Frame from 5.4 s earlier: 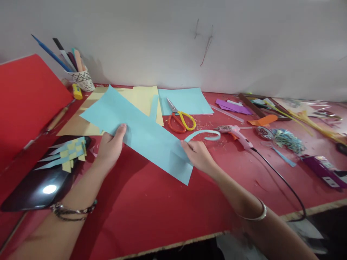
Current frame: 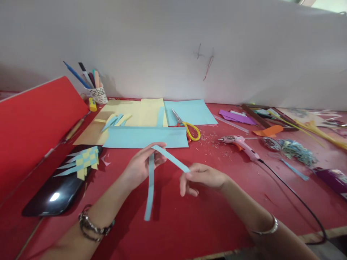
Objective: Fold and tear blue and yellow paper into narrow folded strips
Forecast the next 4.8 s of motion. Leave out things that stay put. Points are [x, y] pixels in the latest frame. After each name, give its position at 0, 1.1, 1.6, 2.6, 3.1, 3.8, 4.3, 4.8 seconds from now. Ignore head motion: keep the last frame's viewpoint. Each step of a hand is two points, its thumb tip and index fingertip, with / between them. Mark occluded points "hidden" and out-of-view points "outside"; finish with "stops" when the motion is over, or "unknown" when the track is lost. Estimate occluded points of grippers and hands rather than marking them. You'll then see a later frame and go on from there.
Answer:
narrow light blue paper strip: [155, 149] [156, 185] [159, 173] [171, 166] [171, 173] [172, 169] [177, 164] [179, 170]
left hand: [157, 148]/[163, 146] [181, 173]/[184, 183] [168, 157]/[173, 176] [172, 166]/[165, 175] [169, 167]/[166, 181] [171, 167]/[171, 173] [168, 160]/[167, 167] [168, 157]/[167, 166]
right hand: [185, 175]/[183, 200] [176, 173]/[182, 175] [180, 162]/[185, 164] [173, 171]/[173, 166] [174, 173]/[183, 181] [175, 173]/[178, 179] [181, 165]/[181, 172] [178, 170]/[181, 177]

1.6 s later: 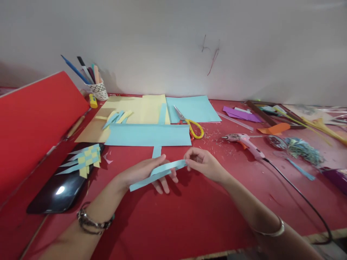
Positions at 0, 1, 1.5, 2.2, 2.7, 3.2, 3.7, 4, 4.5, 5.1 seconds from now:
narrow light blue paper strip: [162, 173] [174, 165] [174, 172] [175, 168] [181, 163] [182, 170] [185, 170] [186, 172] [186, 173] [183, 167]
left hand: [172, 157]/[176, 175] [175, 165]/[168, 174] [172, 167]/[169, 180] [173, 166]/[174, 172] [171, 159]/[170, 166] [171, 156]/[170, 165] [169, 154]/[169, 162] [168, 151]/[171, 160] [172, 158]/[173, 166] [171, 157]/[172, 163]
right hand: [183, 161]/[188, 163] [175, 170]/[175, 165] [177, 172]/[186, 180] [178, 172]/[181, 178] [184, 164]/[185, 172] [182, 170]/[185, 177] [181, 168]/[181, 174] [181, 168]/[181, 174] [182, 168]/[183, 174] [179, 174]/[183, 164]

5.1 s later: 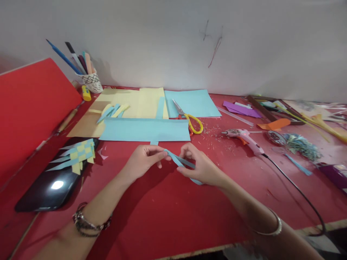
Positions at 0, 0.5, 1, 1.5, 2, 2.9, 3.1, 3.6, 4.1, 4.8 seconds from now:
narrow light blue paper strip: [182, 162] [176, 151] [175, 144] [170, 140] [172, 139] [168, 173] [157, 175] [110, 176] [107, 172] [106, 180]
wider light blue paper strip: [155, 143] [155, 143] [155, 143] [155, 143] [155, 143] [155, 143] [155, 143] [155, 143] [148, 145] [219, 49]
left hand: [169, 153]/[170, 159] [162, 145]/[163, 150] [154, 139]/[156, 143] [148, 134]/[149, 139] [146, 134]/[147, 138] [173, 174]/[181, 165] [145, 182]/[145, 194] [98, 189]/[101, 200] [108, 191]/[115, 175] [107, 191]/[114, 181]
right hand: [178, 170]/[182, 160] [184, 156]/[180, 159] [189, 145]/[189, 150] [192, 141]/[189, 143] [197, 139]/[192, 144] [176, 170]/[178, 181] [173, 163]/[180, 177] [163, 146]/[144, 147] [152, 149]/[151, 147] [212, 60]/[211, 62]

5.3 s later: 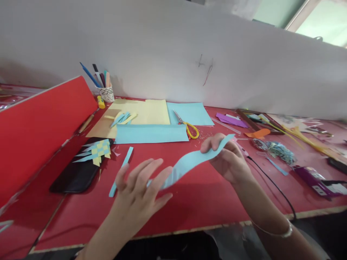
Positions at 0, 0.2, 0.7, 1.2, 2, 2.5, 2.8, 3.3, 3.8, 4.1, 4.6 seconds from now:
wider light blue paper strip: [194, 158] [196, 175] [194, 176] [191, 171] [179, 180] [168, 180] [166, 180] [166, 179] stops
left hand: [169, 187]/[167, 172] [166, 183]/[178, 177] [183, 202]/[179, 167] [158, 181]/[171, 170] [157, 186]/[158, 188] [154, 183]/[147, 192] [153, 180]/[145, 189] [151, 180]/[144, 190] [151, 180]/[144, 188] [145, 183]/[140, 190] [144, 183]/[138, 190]
right hand: [219, 149]/[217, 152] [224, 157]/[222, 160] [228, 162]/[227, 164] [214, 161]/[218, 150] [171, 188]/[170, 185] [169, 180]/[173, 186] [168, 178]/[173, 183] [167, 176]/[172, 180] [167, 176]/[173, 180] [167, 176]/[173, 180] [165, 179]/[172, 180]

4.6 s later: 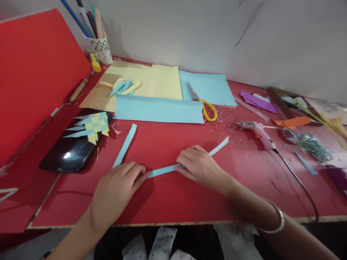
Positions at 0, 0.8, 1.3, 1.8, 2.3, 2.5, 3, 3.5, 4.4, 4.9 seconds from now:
wider light blue paper strip: [176, 167] [181, 169] [193, 166] [192, 166] [189, 168] [185, 169] [184, 170] [184, 169] [183, 169] [181, 169]
left hand: [149, 173]/[142, 176] [145, 174]/[143, 179] [154, 195]/[161, 181] [163, 207]/[161, 178] [163, 204]/[162, 178] [168, 183]/[176, 171] [166, 170]/[165, 177] [177, 169]/[173, 172] [175, 167]/[171, 174] [173, 168]/[167, 174]
right hand: [174, 168]/[181, 168] [162, 171]/[168, 173] [161, 173]/[169, 173] [169, 171]/[176, 171] [191, 171]/[190, 171] [186, 173]/[184, 173] [196, 170]/[195, 173] [197, 171]/[195, 172] [205, 162]/[207, 164] [209, 162]/[212, 166]

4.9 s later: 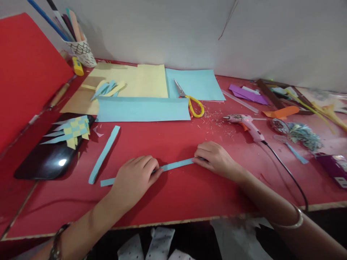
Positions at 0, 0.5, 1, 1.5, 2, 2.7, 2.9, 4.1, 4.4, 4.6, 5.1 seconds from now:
wider light blue paper strip: [165, 168] [164, 168] [158, 170] [156, 171] [155, 171] [154, 171] [154, 171] [156, 170] [155, 170] [153, 171] [153, 171]
left hand: [158, 167]/[152, 173] [157, 167]/[150, 174] [143, 170]/[137, 178] [112, 178]/[123, 171] [194, 197]/[190, 165] [189, 193]/[191, 165] unknown
right hand: [193, 158]/[199, 162] [198, 155]/[204, 161] [198, 155]/[205, 160] [198, 155]/[205, 160] [199, 157]/[206, 161] [206, 153]/[210, 158] [206, 152]/[210, 158] [208, 152]/[212, 158] [218, 149]/[213, 148] [208, 169]/[193, 155] [162, 218]/[160, 173]

